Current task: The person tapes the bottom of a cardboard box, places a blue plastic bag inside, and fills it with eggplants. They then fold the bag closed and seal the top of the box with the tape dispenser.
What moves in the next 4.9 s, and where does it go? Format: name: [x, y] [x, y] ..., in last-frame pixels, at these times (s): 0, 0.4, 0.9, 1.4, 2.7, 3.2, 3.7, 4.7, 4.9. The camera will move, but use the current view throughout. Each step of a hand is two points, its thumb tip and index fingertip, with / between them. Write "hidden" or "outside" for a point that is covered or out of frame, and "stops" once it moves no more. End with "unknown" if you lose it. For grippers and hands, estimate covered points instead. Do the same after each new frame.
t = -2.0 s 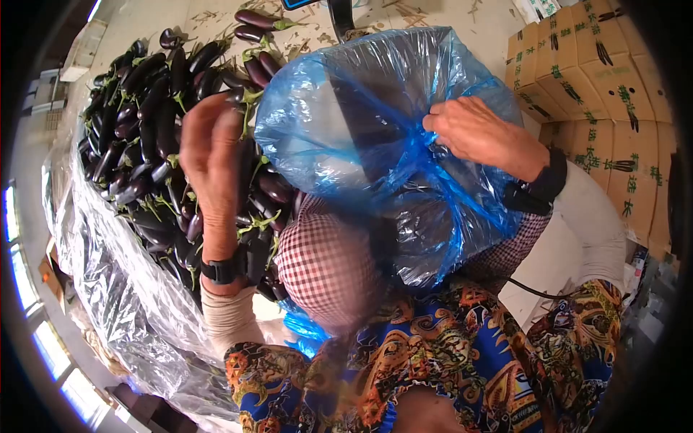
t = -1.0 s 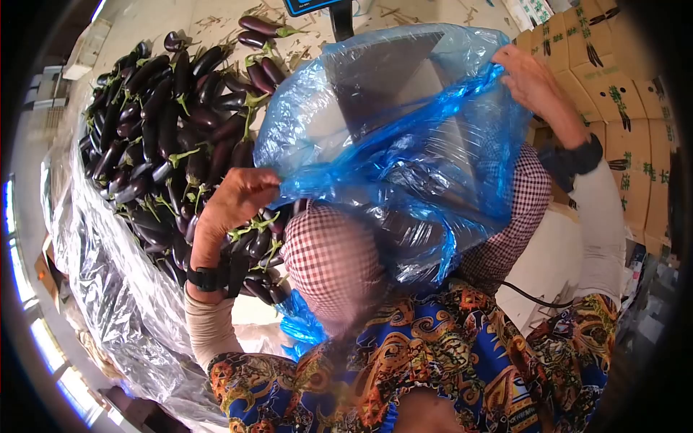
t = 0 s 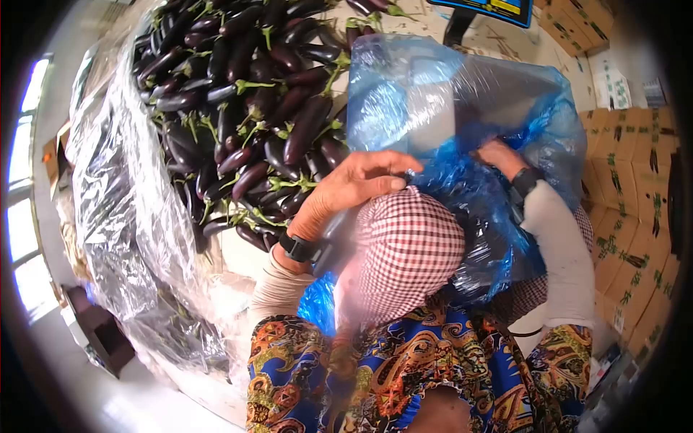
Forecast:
blue plastic bag: [466, 152] [461, 142] [468, 140] [476, 128] [476, 152] [478, 155] [494, 152] [481, 143] [470, 145]
large dark purple eggplant: [306, 128] [308, 124] [314, 137] [295, 125] [557, 234] [566, 251] [479, 150] hidden hidden
left hand: [403, 187]/[416, 171] [301, 150]/[289, 134] [300, 148]/[310, 149] [261, 152]/[313, 142] [431, 148]/[427, 117] [421, 124]/[415, 103] [422, 135]/[418, 119] [419, 140]/[418, 122] [421, 142]/[420, 122]
right hand: [470, 156]/[466, 148] [476, 173]/[464, 165] [487, 172]/[483, 164] [475, 146]/[468, 145] [567, 233]/[559, 188] [573, 254]/[555, 214] [467, 135]/[474, 123] [453, 164]/[452, 145] [449, 145]/[443, 128]

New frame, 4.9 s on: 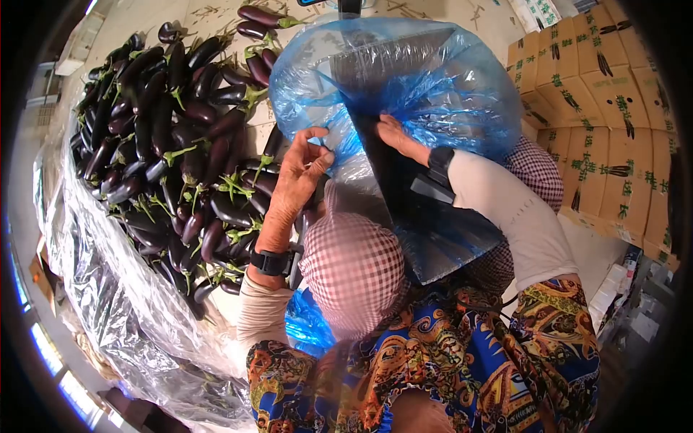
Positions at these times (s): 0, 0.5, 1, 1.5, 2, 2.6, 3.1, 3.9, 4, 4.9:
blue plastic bag: [398, 130] [397, 122] [377, 123] [388, 116] [400, 133] [398, 132] [405, 131] [394, 168] [394, 168] [401, 152]
left hand: [334, 157]/[327, 136] [334, 153]/[327, 135] [331, 149]/[327, 149] [337, 140]/[334, 143] [327, 145]/[328, 139] [326, 151]/[325, 136] [272, 233]/[272, 224] [296, 148]/[294, 122] [307, 153]/[308, 142] [256, 37]/[264, 37]
right hand: [384, 134]/[372, 120] [376, 122]/[375, 111] [374, 118]/[363, 105] [370, 121]/[365, 109] [379, 133]/[373, 122] [391, 140]/[385, 130] [404, 145]/[399, 136] [424, 96]/[425, 87] [412, 84]/[410, 72] [436, 141]/[425, 129]

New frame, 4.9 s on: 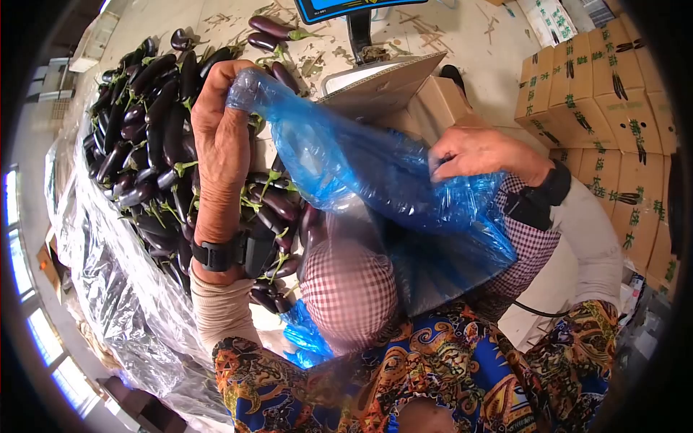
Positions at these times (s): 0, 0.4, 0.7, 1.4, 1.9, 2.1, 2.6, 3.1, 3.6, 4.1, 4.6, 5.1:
blue plastic bag: [395, 189] [398, 166] [402, 184] [407, 176] [410, 157] [402, 157] [413, 166] [383, 163] [373, 163] [372, 159] [383, 177] [403, 168]
plump near-black eggplant: hidden hidden hidden hidden [281, 270] [246, 270] [258, 287] [412, 190] [410, 181] [411, 171] stops
left hand: [249, 81]/[259, 76] [272, 63]/[282, 66] [310, 104]/[312, 104] [316, 252]/[302, 239] [278, 267]/[276, 251] [219, 259]/[247, 244] [175, 274]/[226, 220] [430, 147]/[409, 157] [416, 154]/[389, 146] [414, 172]/[406, 155] [269, 114]/[275, 101] [300, 270]/[299, 263]
right hand: [435, 173]/[426, 158] [492, 31]/[483, 30] [456, 77]/[448, 78] [443, 159]/[440, 149] [429, 166]/[421, 154] [417, 171]/[411, 157] [447, 120]/[460, 88] [433, 131]/[454, 100] [421, 141]/[444, 113] [434, 146]/[458, 116] [456, 77]/[468, 59] [474, 94]/[478, 104]

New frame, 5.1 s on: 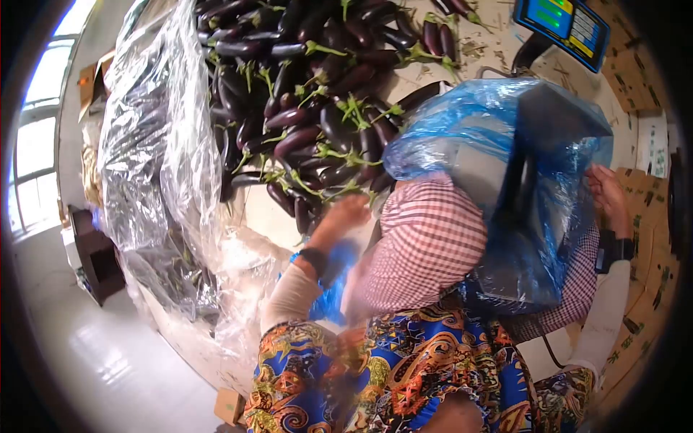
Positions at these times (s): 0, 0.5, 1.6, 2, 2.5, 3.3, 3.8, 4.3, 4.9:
blue plastic bag: [509, 179] [501, 172] [515, 157] [512, 156] [512, 164] [507, 154] [520, 156] [522, 164] [514, 163]
reddish-purple eggplant: [377, 57] [377, 57] [377, 57] [377, 57] [386, 60] [366, 84] [344, 83] [386, 94] [520, 104]
left hand: [364, 208]/[365, 200] [349, 192]/[349, 185] [381, 116]/[384, 126] [355, 93]/[346, 74] [386, 65]/[385, 46] [366, 58]/[382, 72] [321, 61]/[365, 63] [357, 70]/[399, 70] [531, 74]/[531, 66]
right hand: [593, 161]/[590, 171] [557, 176]/[558, 182] [514, 208]/[514, 187] [516, 207]/[510, 191] [514, 214]/[502, 200] [508, 201]/[507, 186] [565, 126]/[556, 119] [575, 87]/[573, 97] [602, 85]/[573, 57]

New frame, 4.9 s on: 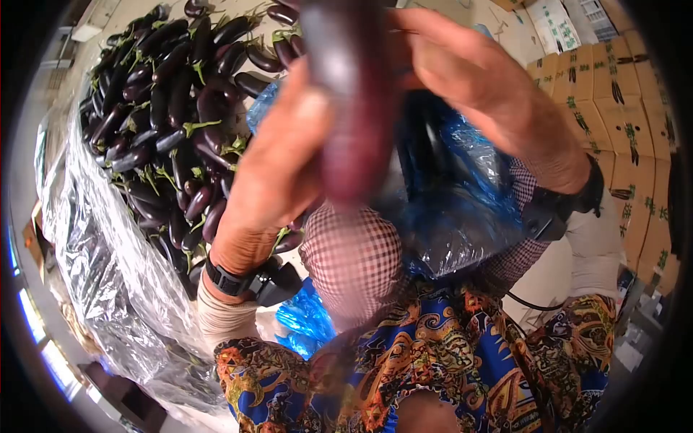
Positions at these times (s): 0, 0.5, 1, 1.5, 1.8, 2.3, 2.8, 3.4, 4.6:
blue plastic bag: [439, 173] [439, 173] [439, 173] [439, 173] [439, 173] [364, 137] [405, 125] [432, 136] [403, 123]
reddish-purple eggplant: [352, 97] [494, 185] [426, 165] [423, 160] hidden hidden hidden hidden hidden
slender long-stemmed eggplant: [235, 193] [235, 193] [235, 193] [235, 193] [235, 193] [235, 193] [235, 193] [235, 193] [218, 177]
left hand: [299, 89]/[337, 51] [365, 139]/[368, 119] [330, 162]/[332, 147] [319, 144]/[318, 130] [321, 187]/[328, 167] [280, 139]/[269, 110] [304, 77]/[310, 80] [281, 188]/[285, 188] [228, 214]/[227, 189]
right hand: [382, 31]/[360, 12] [479, 171]/[459, 149] [412, 164]/[430, 143] [415, 167]/[423, 132] [427, 163]/[420, 130] [461, 30]/outside [461, 18]/[473, 25] [463, 45]/[468, 53] [440, 147]/[434, 141]

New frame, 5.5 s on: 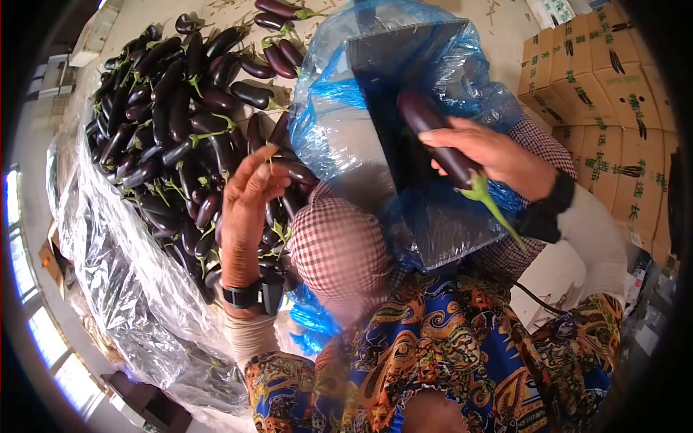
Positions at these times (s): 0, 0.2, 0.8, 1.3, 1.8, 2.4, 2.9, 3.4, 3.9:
slender long-stemmed eggplant: [439, 139] [407, 127] hidden hidden hidden hidden hidden hidden hidden
small near-black eggplant: hidden hidden [241, 205] [241, 205] [241, 205] [241, 205] [251, 177] [266, 133] [266, 133]
left hand: [264, 165]/[272, 150] [280, 200]/[284, 190] [304, 222]/[306, 214] [279, 170]/[271, 159] [243, 209]/[235, 199] [281, 212]/[256, 200] [275, 170]/[256, 174] [299, 189]/[295, 181] [312, 163]/[310, 135]
right hand: [442, 155]/[425, 137] [410, 160]/[395, 130] [409, 156]/[404, 144] [420, 161]/[406, 147] [424, 159]/[412, 149] [428, 140]/[429, 138] [419, 140]/[417, 139] [426, 158]/[422, 143] [430, 162]/[422, 144]

